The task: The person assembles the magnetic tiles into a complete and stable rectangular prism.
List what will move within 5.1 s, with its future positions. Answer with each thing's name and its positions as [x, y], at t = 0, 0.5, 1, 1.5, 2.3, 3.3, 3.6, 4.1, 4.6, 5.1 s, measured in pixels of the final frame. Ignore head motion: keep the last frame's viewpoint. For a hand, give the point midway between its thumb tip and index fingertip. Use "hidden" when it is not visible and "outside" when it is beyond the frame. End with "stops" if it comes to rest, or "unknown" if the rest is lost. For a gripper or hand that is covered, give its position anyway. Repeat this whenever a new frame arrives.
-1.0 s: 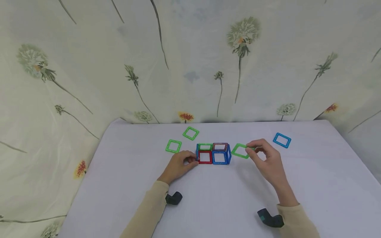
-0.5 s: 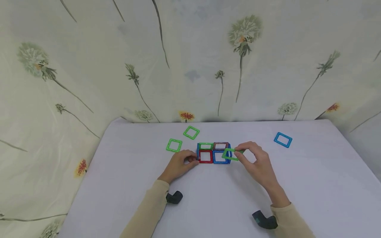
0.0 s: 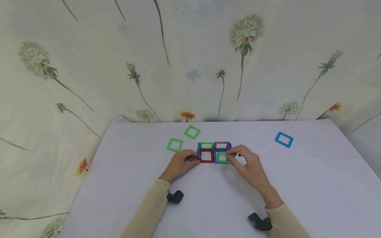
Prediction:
green square magnetic tile: [224, 158] [218, 160] [213, 161] [211, 161] [208, 161] stops
right hand: [233, 155] [226, 158] [222, 159] [220, 159] [216, 158] stops

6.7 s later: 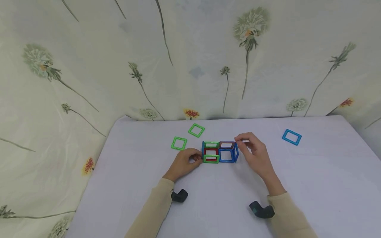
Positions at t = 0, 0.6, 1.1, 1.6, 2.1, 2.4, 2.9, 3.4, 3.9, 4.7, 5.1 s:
blue square magnetic tile: [292, 137] [292, 137] [292, 137] [292, 137] [292, 136] [291, 136] [292, 137] [286, 145] [286, 146] [286, 144] [280, 140]
right hand: [242, 141] [268, 132] [290, 132] [297, 132] [300, 132] [298, 133] [298, 133] [296, 135] [293, 139] [297, 137] [291, 134]

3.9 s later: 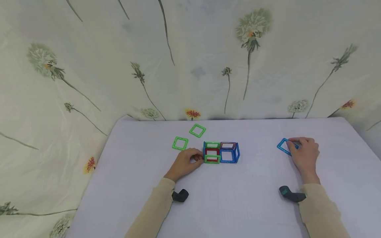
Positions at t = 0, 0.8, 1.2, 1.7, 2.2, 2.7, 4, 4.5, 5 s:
blue square magnetic tile: [287, 147] [286, 145] [281, 141] [273, 139] [263, 140] [249, 146] [229, 159] stops
right hand: [294, 140] [298, 138] [293, 136] [285, 134] [274, 136] [260, 142] [235, 157] stops

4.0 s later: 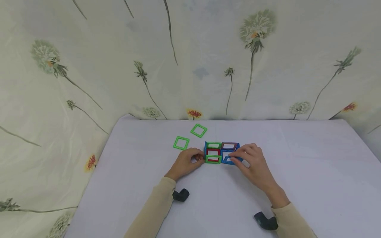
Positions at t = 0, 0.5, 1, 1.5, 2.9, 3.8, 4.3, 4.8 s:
left hand: [211, 157] [211, 157] [211, 157] [211, 157] [211, 157] [212, 157] [212, 158] [205, 145]
right hand: [237, 158] [235, 158] [234, 158] [234, 158] [233, 157] [243, 161] stops

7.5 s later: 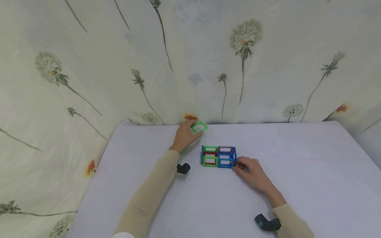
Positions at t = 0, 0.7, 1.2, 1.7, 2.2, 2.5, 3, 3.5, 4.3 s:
green square magnetic tile: [199, 128] [210, 129] [220, 137] [225, 143] [228, 148] [228, 150] stops
left hand: [207, 127] [219, 128] [227, 135] [232, 142] [234, 147] [235, 149] stops

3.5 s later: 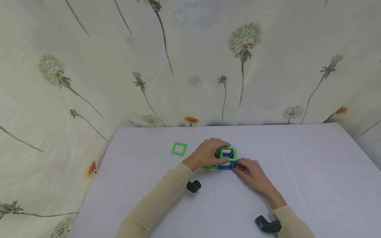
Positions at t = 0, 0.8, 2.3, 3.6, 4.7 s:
green square magnetic tile: [179, 149] [179, 149] [179, 149] [179, 149] [189, 145]
left hand: [235, 152] [235, 152] [213, 142] [189, 147] [199, 144]

